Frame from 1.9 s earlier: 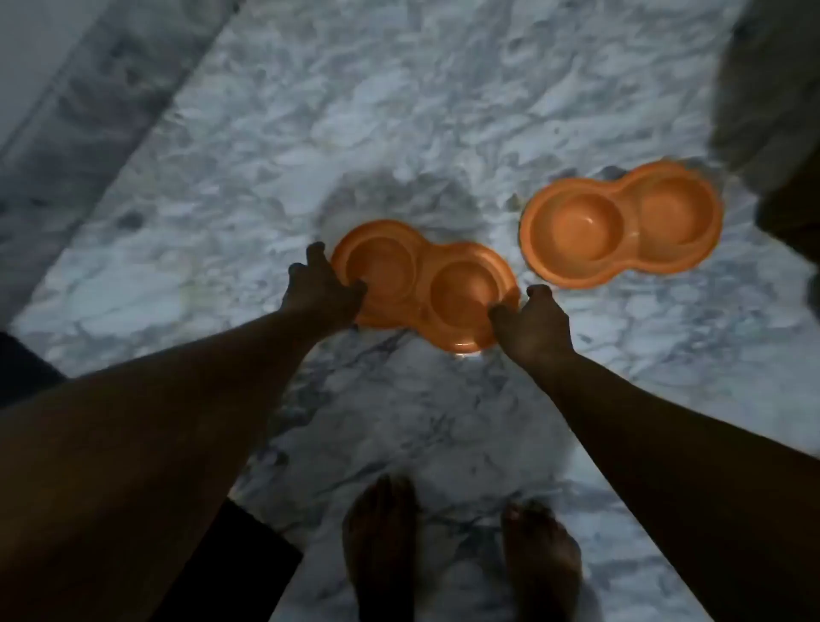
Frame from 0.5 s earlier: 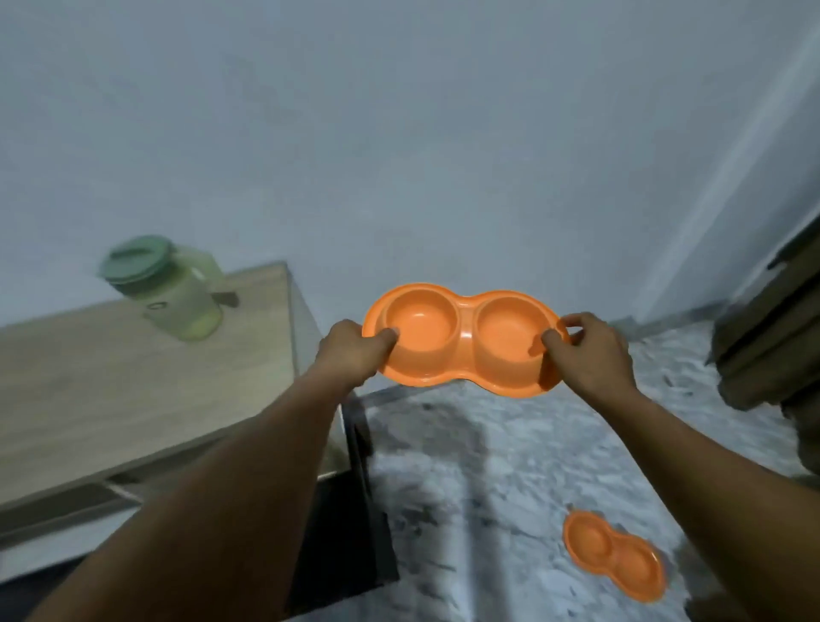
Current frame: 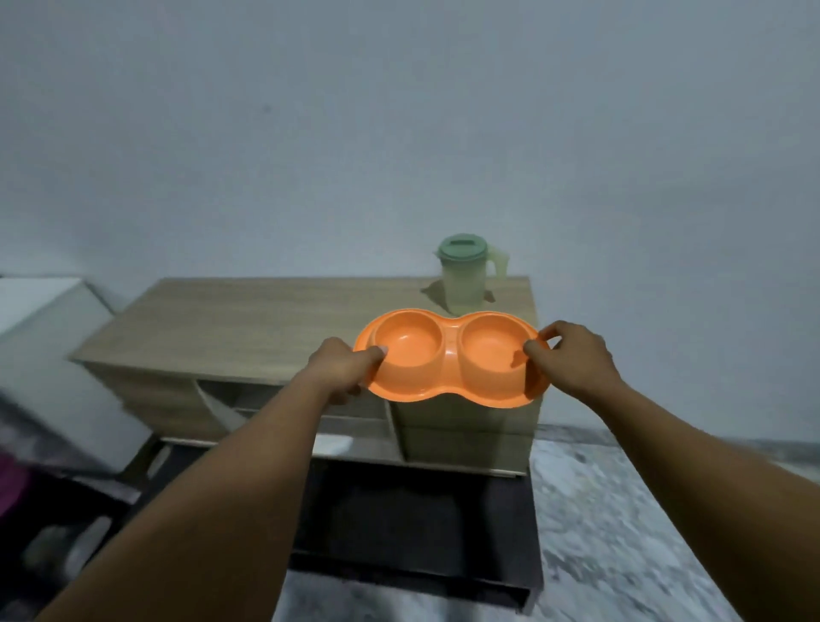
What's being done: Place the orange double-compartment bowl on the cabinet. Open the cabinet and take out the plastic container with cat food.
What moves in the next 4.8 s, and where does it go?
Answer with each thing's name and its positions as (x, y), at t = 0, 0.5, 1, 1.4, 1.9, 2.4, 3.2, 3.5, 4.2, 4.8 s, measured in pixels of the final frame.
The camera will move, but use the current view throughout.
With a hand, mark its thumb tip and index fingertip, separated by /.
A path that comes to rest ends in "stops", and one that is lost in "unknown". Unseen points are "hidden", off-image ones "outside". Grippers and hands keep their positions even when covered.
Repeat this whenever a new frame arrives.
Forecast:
orange double-compartment bowl: (451, 358) (306, 367) (313, 333) (314, 328) stops
wooden cabinet door: (464, 433) (464, 433) (464, 433) (464, 433) (464, 433) (464, 433) (454, 416) (443, 416) (445, 417) (453, 418)
left hand: (383, 344)/(363, 366) (245, 361)/(232, 381) (269, 327)/(263, 342) (274, 322)/(265, 332) (265, 333)/(247, 333) (307, 430)/(310, 400) (394, 440)/(399, 404) (395, 432)/(378, 399) (398, 428)/(385, 393) (401, 442)/(394, 396)
right hand: (523, 341)/(534, 338) (362, 349)/(375, 353) (356, 322)/(367, 322) (354, 317)/(368, 319) (350, 327)/(369, 328) (391, 408)/(403, 403) (435, 435)/(437, 401) (437, 421)/(449, 409) (428, 420)/(442, 396) (426, 427)/(440, 400)

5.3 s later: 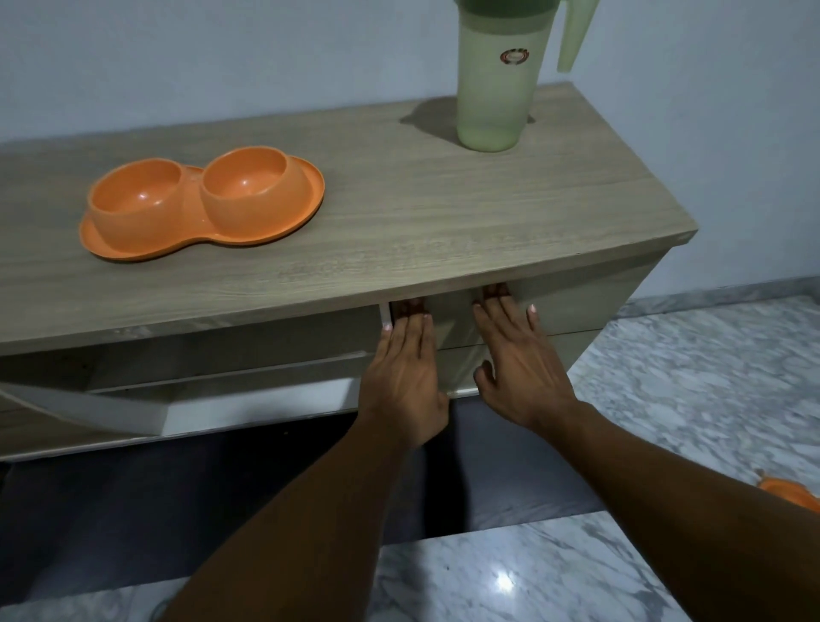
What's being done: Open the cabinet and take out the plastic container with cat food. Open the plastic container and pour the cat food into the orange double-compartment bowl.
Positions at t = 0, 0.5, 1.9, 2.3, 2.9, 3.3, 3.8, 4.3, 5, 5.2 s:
wooden cabinet door: (512, 323) (511, 328) (727, 382) (717, 348) (739, 343) (739, 343) (739, 343) (739, 343) hidden hidden
clear plastic cat food container: hidden hidden (521, 312) (521, 312) (521, 312) (502, 319) (503, 334) (572, 459) outside outside
clear container lid with blue seal: hidden hidden (519, 290) (519, 290) (519, 290) (502, 302) (501, 313) (563, 411) outside outside
left hand: (440, 384)/(425, 311) (443, 370)/(397, 313) (743, 385)/(812, 284) (763, 369)/outside (620, 415)/(623, 340) (483, 319)/(468, 344) (450, 323)/(443, 343) (478, 425)/(442, 418) outside outside
right hand: (484, 365)/(481, 306) (504, 320)/(524, 293) outside outside (691, 413)/(696, 368) (539, 299)/(549, 299) (547, 317)/(553, 328) (623, 394)/(631, 427) outside/(229, 96) (27, 103)/(94, 159)

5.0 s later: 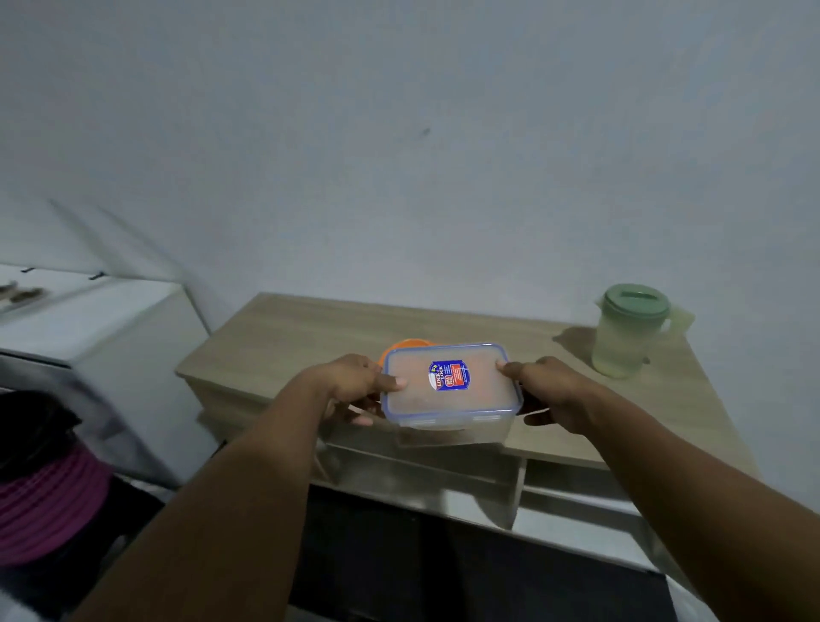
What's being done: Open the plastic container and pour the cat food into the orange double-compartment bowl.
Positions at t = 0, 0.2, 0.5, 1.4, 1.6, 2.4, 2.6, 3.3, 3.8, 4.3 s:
clear plastic cat food container: (451, 403) (383, 376) (329, 366) (321, 363) (318, 366) (317, 363) (322, 356) stops
clear container lid with blue seal: (450, 381) (384, 362) (332, 358) (326, 360) (323, 365) (325, 360) (334, 349) (283, 293) (268, 315) (277, 343)
left hand: (406, 385)/(391, 388) (350, 368)/(340, 372) (306, 364)/(305, 370) (335, 352)/(335, 352) (328, 351)/(318, 370) (325, 349)/(317, 364) (327, 339)/(316, 356) (250, 290)/(271, 306) (245, 329)/(245, 336) (261, 355)/(264, 359)
right hand: (498, 364)/(507, 382) (426, 351)/(433, 367) (371, 352)/(377, 368) (360, 349)/(372, 363) (361, 338)/(376, 359) (358, 345)/(368, 359) (367, 330)/(384, 336) (326, 305)/(318, 298) (304, 325)/(301, 334) (289, 347)/(297, 352)

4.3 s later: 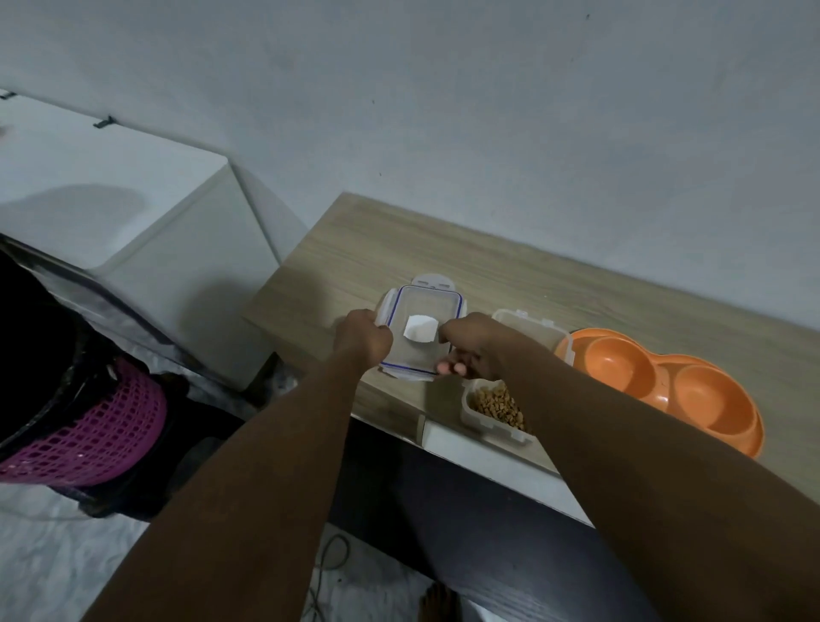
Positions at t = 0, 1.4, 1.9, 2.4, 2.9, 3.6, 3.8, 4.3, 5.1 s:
clear plastic cat food container: (515, 378) (742, 348) (765, 355) (736, 337) (731, 334) (722, 333) (719, 333) (717, 335) (727, 336)
left hand: (380, 330)/(378, 328) (615, 295)/(607, 313) (566, 425)/(566, 360) stops
right hand: (437, 338)/(448, 347) outside outside (752, 325)/outside (745, 323)/(817, 282) (735, 327)/(809, 282) (730, 329)/(805, 281) (730, 331)/(805, 284) (771, 318)/outside

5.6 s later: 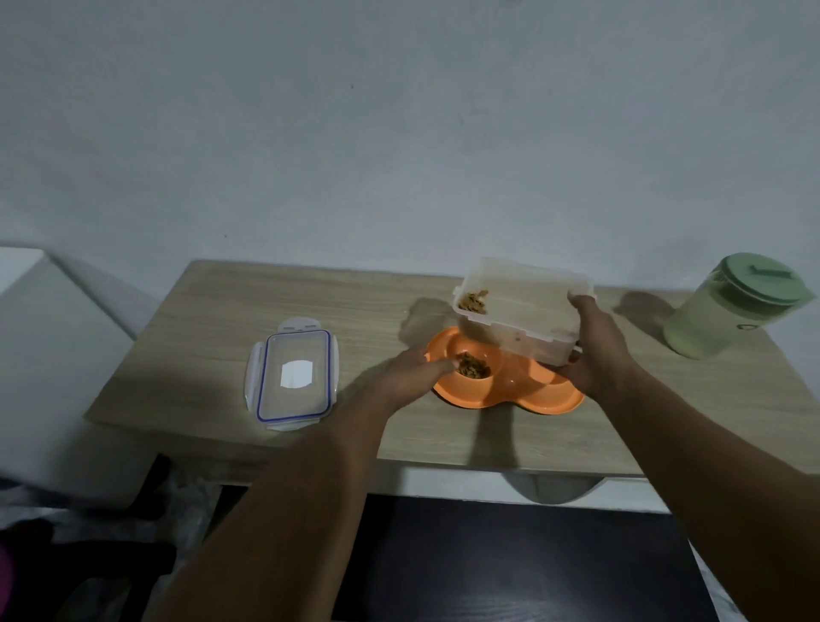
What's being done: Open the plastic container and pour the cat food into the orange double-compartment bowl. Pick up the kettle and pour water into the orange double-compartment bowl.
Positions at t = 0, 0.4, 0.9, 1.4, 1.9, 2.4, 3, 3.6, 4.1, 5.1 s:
clear plastic cat food container: (523, 309) (426, 312) (376, 361) (378, 362) (371, 362) stops
green lidded water pitcher: (733, 305) (733, 305) (733, 305) (733, 305) (733, 305) (733, 305) (738, 300) (734, 302) (733, 304) (709, 294)
left hand: (459, 361)/(456, 357) (402, 316)/(408, 324) (347, 351)/(350, 349) (350, 364)/(350, 358) (508, 369)/(492, 322) (574, 400)/(544, 330) (636, 389)/(596, 327) stops
right hand: (567, 294)/(569, 303) (459, 321)/(470, 320) (404, 373)/(418, 389) (402, 370)/(416, 390) (551, 328)/(552, 342) (720, 321)/(710, 337) (811, 275)/(762, 285) (809, 273)/(750, 274) (783, 272)/(748, 276) (747, 259)/(707, 287)

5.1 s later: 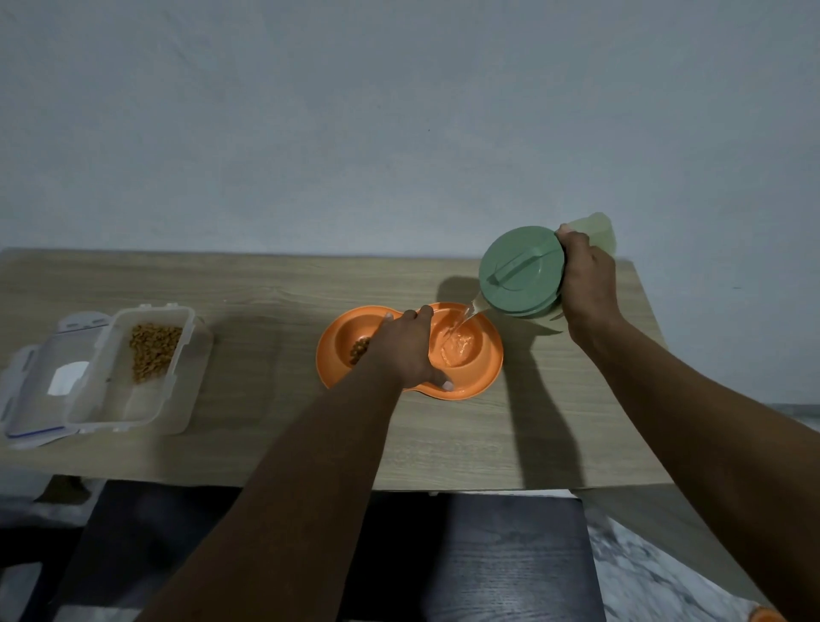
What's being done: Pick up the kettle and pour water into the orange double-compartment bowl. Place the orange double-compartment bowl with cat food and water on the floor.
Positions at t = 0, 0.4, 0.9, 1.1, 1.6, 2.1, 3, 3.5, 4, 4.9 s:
orange double-compartment bowl: (410, 351) (410, 351) (410, 351) (410, 351) (410, 351) (410, 351) (432, 348) (547, 387) outside outside
green lidded water pitcher: (532, 272) (543, 245) (541, 278) (557, 275) (563, 276) (558, 282) (558, 282) (558, 282) (558, 282) hidden
left hand: (455, 389)/(430, 313) (455, 389)/(430, 313) (456, 387)/(429, 310) (456, 387)/(429, 310) (456, 386)/(430, 308) (344, 333)/(321, 330) (310, 377)/(303, 376) (409, 429)/(400, 415) outside outside
right hand: (563, 226)/(536, 262) (580, 196)/(555, 227) (582, 231)/(548, 244) (603, 227)/(571, 236) (630, 236)/(581, 236) (521, 339)/(522, 351) (523, 367)/(534, 385) (747, 562)/(756, 600) outside outside

